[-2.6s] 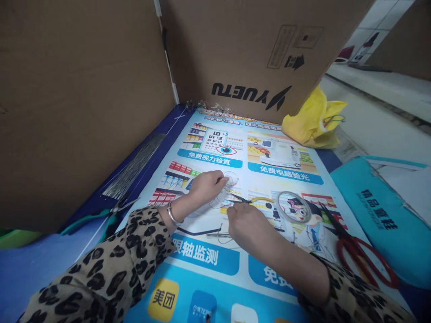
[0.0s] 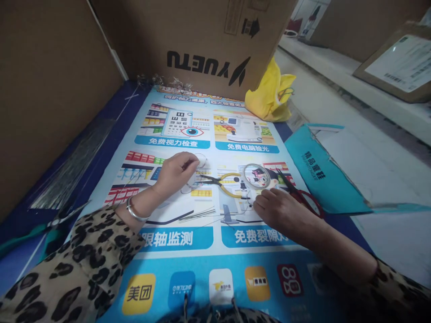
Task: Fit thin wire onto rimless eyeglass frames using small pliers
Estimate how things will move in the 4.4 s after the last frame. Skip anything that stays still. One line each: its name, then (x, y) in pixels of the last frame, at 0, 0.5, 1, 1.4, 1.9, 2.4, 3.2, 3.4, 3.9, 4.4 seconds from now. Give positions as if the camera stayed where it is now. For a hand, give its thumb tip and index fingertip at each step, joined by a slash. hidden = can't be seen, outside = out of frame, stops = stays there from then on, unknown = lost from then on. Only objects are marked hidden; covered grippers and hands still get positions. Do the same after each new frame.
small thin wire piece: (255, 207) (257, 208) (254, 195) (250, 191) (241, 181) (221, 182) (220, 184) (219, 184) (198, 159) (196, 163)
left hand: (196, 163)/(197, 164) (196, 163)/(197, 164) (197, 164)/(197, 164) (196, 163)/(197, 164) (221, 180)/(221, 177) (218, 182)/(219, 188) (220, 181)/(217, 189) (217, 181)/(216, 188) (195, 156)/(196, 164) (191, 159)/(185, 166)
right hand: (262, 206)/(263, 213) (266, 211)/(264, 215) (260, 200)/(261, 203) (257, 195)/(257, 200) (248, 181)/(248, 184) (229, 187)/(229, 191) (222, 189)/(224, 193) (221, 189)/(223, 195) (227, 192)/(224, 177) (229, 194)/(231, 187)

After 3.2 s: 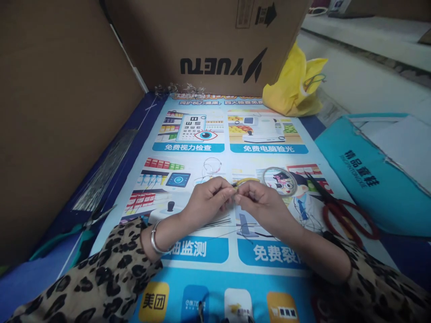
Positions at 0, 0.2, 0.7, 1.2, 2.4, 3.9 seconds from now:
yellow-handled pliers: (240, 182) (240, 182) (235, 188) (238, 191) (254, 174) (321, 152)
small thin wire piece: (235, 191) (234, 191) (210, 165) (209, 169) (220, 175) hidden
left hand: (234, 189)/(231, 197) (231, 188)/(230, 195) (206, 161)/(208, 169) (202, 165)/(197, 173) (219, 171)/(219, 181) (295, 220)/(291, 227)
right hand: (237, 197)/(240, 202) (236, 197)/(239, 204) (244, 199)/(240, 183) (246, 202)/(249, 194) (259, 179)/(256, 186) (331, 154)/(312, 141)

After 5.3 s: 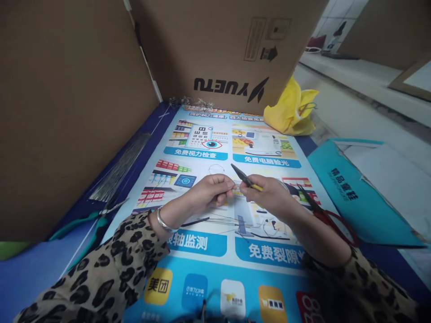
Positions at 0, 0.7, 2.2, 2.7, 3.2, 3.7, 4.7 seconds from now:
yellow-handled pliers: (248, 182) (246, 190) (249, 186) (242, 191) (241, 189) (242, 189) (232, 199)
small thin wire piece: (236, 187) (237, 192) (233, 186) (233, 193) (234, 191) (237, 192) (219, 179)
left hand: (235, 184)/(233, 190) (238, 188)/(234, 193) (229, 185)/(229, 189) (230, 191)/(229, 195) (234, 188)/(229, 192) (237, 190)/(233, 193) (213, 169)/(213, 172)
right hand: (242, 188)/(243, 192) (240, 196)/(242, 199) (241, 193)/(239, 189) (234, 198)/(234, 198) (236, 194)/(237, 201) (236, 195)/(239, 200) (236, 197)/(230, 209)

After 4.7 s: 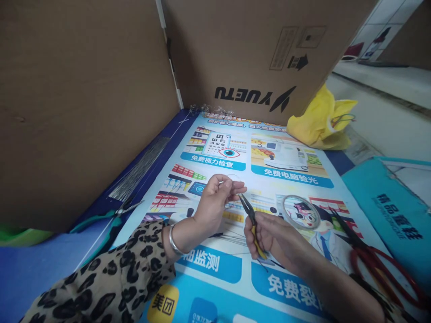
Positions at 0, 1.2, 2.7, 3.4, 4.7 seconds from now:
left hand: (232, 180)/(231, 183) (239, 186)/(233, 186) stops

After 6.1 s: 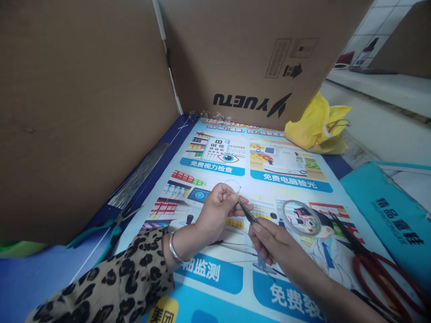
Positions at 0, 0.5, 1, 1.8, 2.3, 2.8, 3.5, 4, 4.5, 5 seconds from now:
small thin wire piece: (239, 199) (239, 198) (238, 199) (232, 190) (242, 201) stops
left hand: (241, 193)/(233, 195) (241, 193)/(233, 195) (241, 193)/(232, 195) (231, 185)/(224, 187) (241, 194)/(235, 196) (241, 195)/(235, 197) (242, 195)/(237, 197) (243, 195)/(236, 196) (244, 197)/(237, 199) (246, 199)/(235, 199)

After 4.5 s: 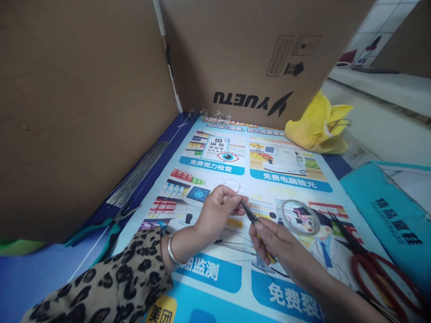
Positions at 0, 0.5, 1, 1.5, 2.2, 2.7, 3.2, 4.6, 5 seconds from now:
yellow-handled pliers: (253, 219) (253, 220) (253, 223) (254, 219) (255, 220) (255, 220) (256, 220) (249, 226) (261, 217)
left hand: (243, 196)/(236, 198) (245, 198)/(235, 199) (244, 200)/(236, 200) (242, 195)/(235, 196) (243, 198)/(236, 199) (243, 199)/(236, 200) (243, 197)/(239, 200) (242, 197)/(245, 203) (236, 193)/(242, 194)
right hand: (252, 221)/(253, 238) (254, 224)/(259, 242) (254, 231)/(266, 245) (257, 226)/(261, 241) (256, 224)/(260, 238) (256, 223)/(259, 241) (262, 222)/(260, 241) (251, 230)/(254, 247) (260, 226)/(263, 223)

